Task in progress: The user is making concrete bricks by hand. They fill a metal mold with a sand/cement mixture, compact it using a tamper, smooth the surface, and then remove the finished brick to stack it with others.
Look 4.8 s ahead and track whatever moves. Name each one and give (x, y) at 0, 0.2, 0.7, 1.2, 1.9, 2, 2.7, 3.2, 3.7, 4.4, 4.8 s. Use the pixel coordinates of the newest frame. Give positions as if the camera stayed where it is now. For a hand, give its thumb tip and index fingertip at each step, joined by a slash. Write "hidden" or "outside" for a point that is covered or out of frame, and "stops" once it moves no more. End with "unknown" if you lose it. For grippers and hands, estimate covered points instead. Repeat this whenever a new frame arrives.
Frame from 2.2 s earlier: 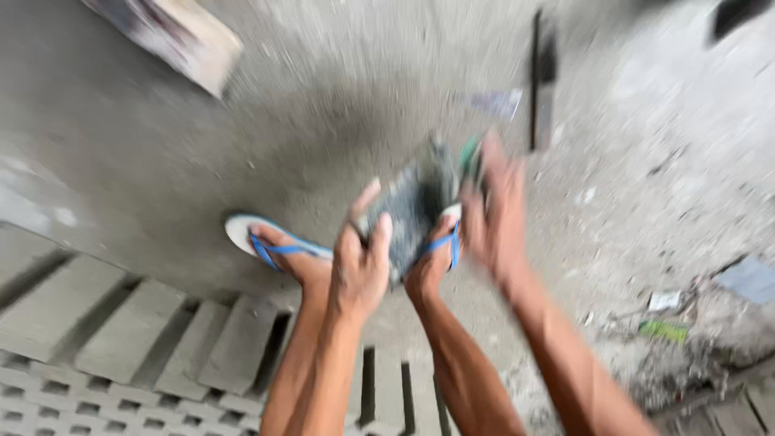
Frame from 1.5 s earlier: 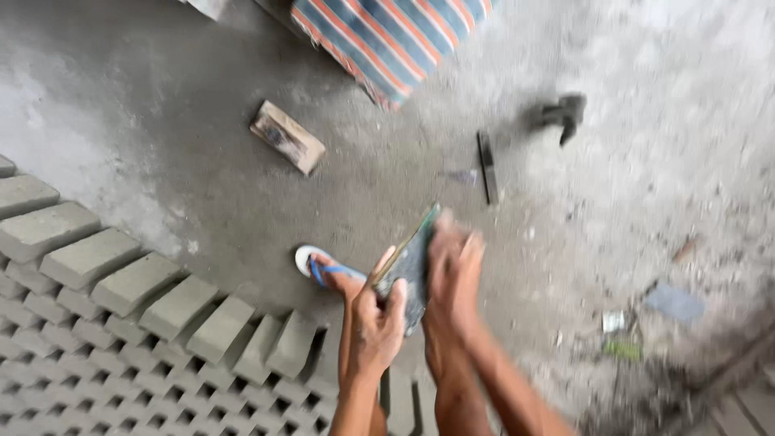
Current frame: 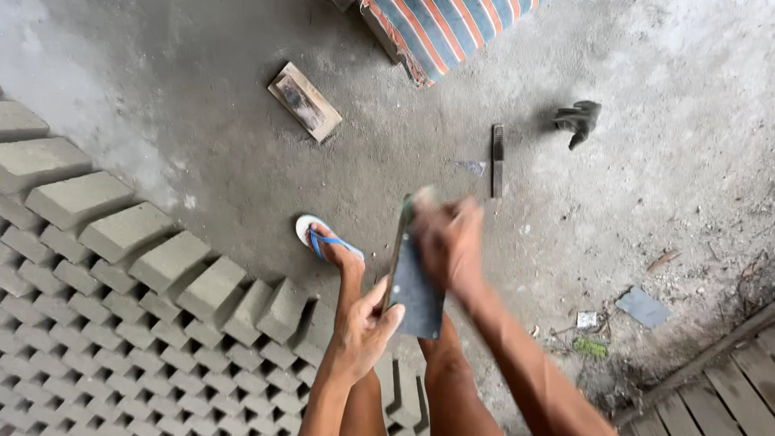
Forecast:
dark rectangular base plate: (415, 276) (417, 301) (422, 313) (459, 288) outside outside outside outside outside stops
green scrub brush: (418, 203) (413, 215) (419, 255) (599, 276) hidden hidden hidden hidden hidden hidden hidden
left hand: (403, 324)/(413, 301) (405, 336)/(395, 303) (412, 338)/(397, 310) (416, 296)/(420, 289) outside outside outside outside outside outside outside
right hand: (425, 239)/(427, 211) (421, 240)/(423, 218) (429, 275)/(431, 261) (534, 303)/(536, 260) outside outside outside outside outside outside outside

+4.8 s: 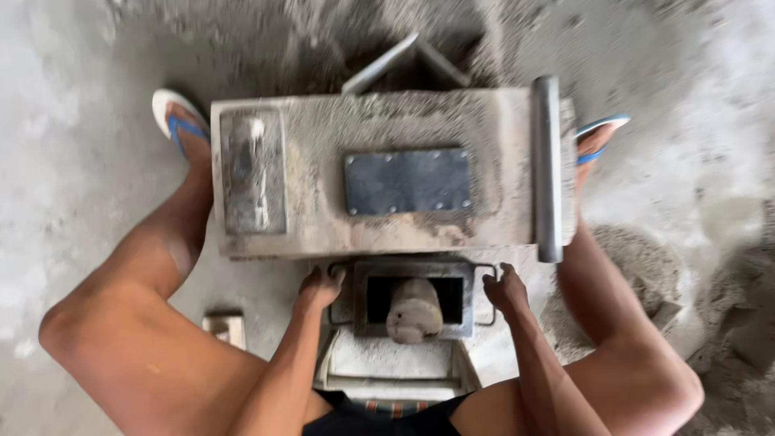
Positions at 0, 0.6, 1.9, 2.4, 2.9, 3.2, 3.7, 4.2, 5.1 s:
metal brick mold with handles: (414, 299) (418, 315) (419, 176) stops
metal scooping plate: (380, 64) (380, 64) (366, 28) (287, 84) (341, 71) (340, 29) outside outside (420, 71)
metal scooping plate: (442, 62) (442, 62) (432, 34) (457, 71) (424, 68) (436, 32) outside outside (445, 164)
left hand: (338, 279)/(333, 290) (284, 280)/(297, 294) (343, 33)/(348, 38) (286, 86)/(268, 102) (335, 81)/(336, 93) (339, 43)/(338, 51) (322, 7)/outside (341, 67)/(339, 42) (364, 85)/(384, 78)
right hand: (486, 281)/(501, 274) (546, 276)/(526, 283) (445, 42)/(449, 35) (470, 67)/(478, 79) (423, 79)/(422, 92) (437, 48)/(427, 58) (496, 12)/(477, 32) (526, 11)/(508, 47) (497, 153)/(490, 152)

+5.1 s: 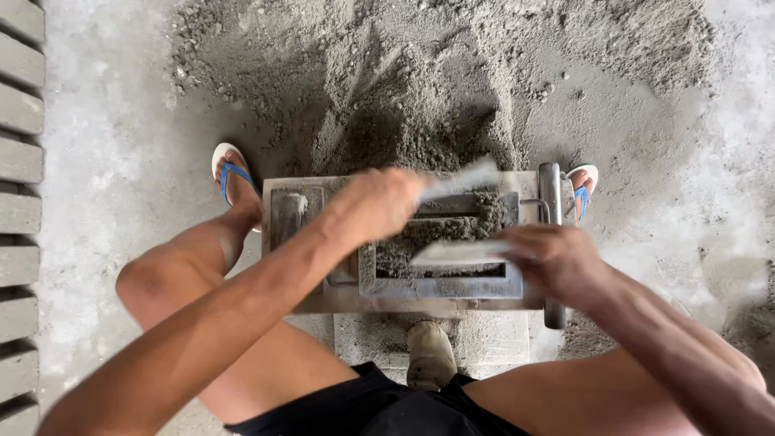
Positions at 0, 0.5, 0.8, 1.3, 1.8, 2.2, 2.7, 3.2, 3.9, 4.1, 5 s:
metal scooping plate: (448, 185) (369, 117) (354, 125) (399, 189) (396, 198) (450, 237) (388, 224) (427, 231) (334, 160) (411, 81) (397, 135)
metal scooping plate: (466, 253) (442, 158) (431, 164) (435, 235) (528, 239) (444, 272) (481, 219) (440, 328) (547, 158) (468, 93) (458, 134)
left hand: (407, 206)/(421, 196) (363, 142)/(361, 131) (350, 149)/(344, 139) (379, 251)/(378, 222) (387, 256)/(384, 233) (416, 246)/(446, 233) (391, 275)/(381, 241) (400, 243)/(434, 223) (331, 172)/(319, 160) (398, 105)/(396, 94) (327, 216)/(327, 225)
right hand: (510, 252)/(504, 249) (449, 158)/(449, 159) (446, 158)/(436, 154) (487, 242)/(448, 239) (547, 283)/(527, 239) (500, 275)/(478, 271) (520, 254)/(490, 231) (494, 311)/(477, 308) (538, 184)/(543, 199) (480, 112)/(487, 107) (537, 228)/(520, 232)

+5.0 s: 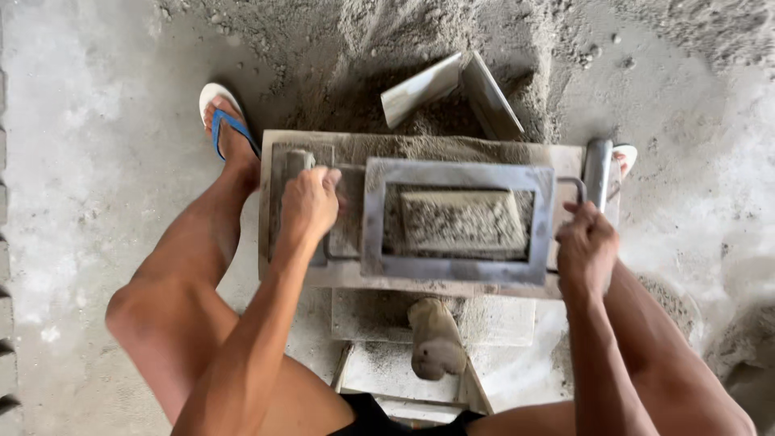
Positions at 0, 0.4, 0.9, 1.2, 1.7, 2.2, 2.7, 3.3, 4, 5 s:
wooden tamper block: (258, 345) (258, 345) (258, 345) (266, 354) (199, 223) (459, 213) (454, 211) (452, 213) (448, 223) (454, 221)
steel pipe: (595, 200) (595, 200) (595, 200) (595, 200) (595, 200) (598, 229) (655, 226) (536, 324) (732, 403) (484, 340)
left hand: (340, 182)/(337, 192) (277, 173)/(272, 174) (221, 340)/(195, 333) (251, 363)/(231, 353) (136, 303)/(102, 256) (563, 272)/(536, 206) (552, 258)/(524, 205) (415, 288)/(413, 203) (407, 286)/(408, 205) (416, 283)/(410, 200)
right hand: (593, 211)/(568, 213) (586, 198)/(563, 201) (149, 348)/(168, 341) (205, 362)/(212, 354) (356, 250)/(341, 243) (586, 210)/(610, 211) (663, 201)/(648, 219) (526, 283)/(496, 302) outside/(590, 369) (495, 330)/(467, 358)

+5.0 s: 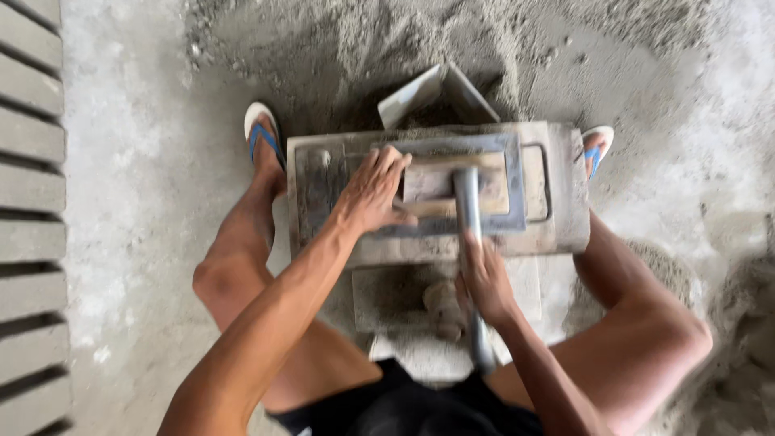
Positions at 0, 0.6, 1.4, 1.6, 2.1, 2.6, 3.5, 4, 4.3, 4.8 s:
wooden tamper block: (442, 184) (452, 186) (138, 319) (86, 383) (85, 417) hidden hidden hidden hidden hidden
steel pipe: (473, 260) (528, 202) (514, 221) stops
flat rectangular metal sheet: hidden hidden hidden hidden hidden hidden hidden (584, 393) (604, 393) outside
left hand: (417, 234)/(406, 168) (473, 217)/(459, 177) (182, 327)/(149, 302) (153, 374)/(119, 348) (145, 252)/(130, 230) (411, 236)/(424, 201) outside/(770, 375) outside/(752, 396) outside/(767, 384) (765, 296)/(747, 274)
right hand: (479, 243)/(462, 276) (563, 232)/(560, 238) (161, 331)/(140, 294) (137, 359)/(122, 339) (196, 301)/(181, 281) (433, 210)/(439, 170) (652, 378)/(656, 386) (550, 380)/(538, 381) (579, 373)/(575, 375) (740, 376)/(752, 396)

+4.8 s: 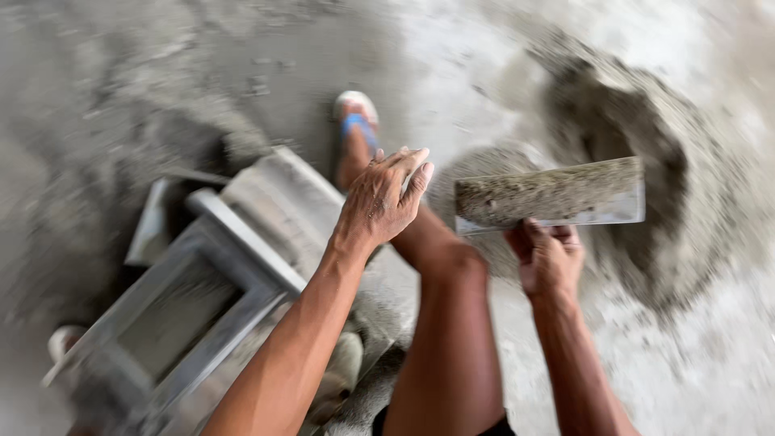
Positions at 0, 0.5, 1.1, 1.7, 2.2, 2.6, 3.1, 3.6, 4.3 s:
flat rectangular metal sheet: (549, 196) (237, 286) (173, 254) (207, 290) (160, 263) (166, 309) (126, 368) (207, 211) (223, 266)
left hand: (428, 178)/(426, 161) (104, 352)/(96, 325) outside (96, 362)/(84, 333) (80, 369)/(72, 336) (47, 406)/(38, 368) (22, 426)/(14, 389) (103, 365)/(88, 335) (63, 386)/(51, 349)
right hand: (527, 223)/(543, 233) (253, 315)/(260, 294) (197, 270)/(194, 247) (205, 297)/(241, 228) (188, 258)/(188, 237) (168, 327)/(202, 303) (141, 386)/(149, 344) (223, 232)/(241, 211) (239, 287)/(268, 272)

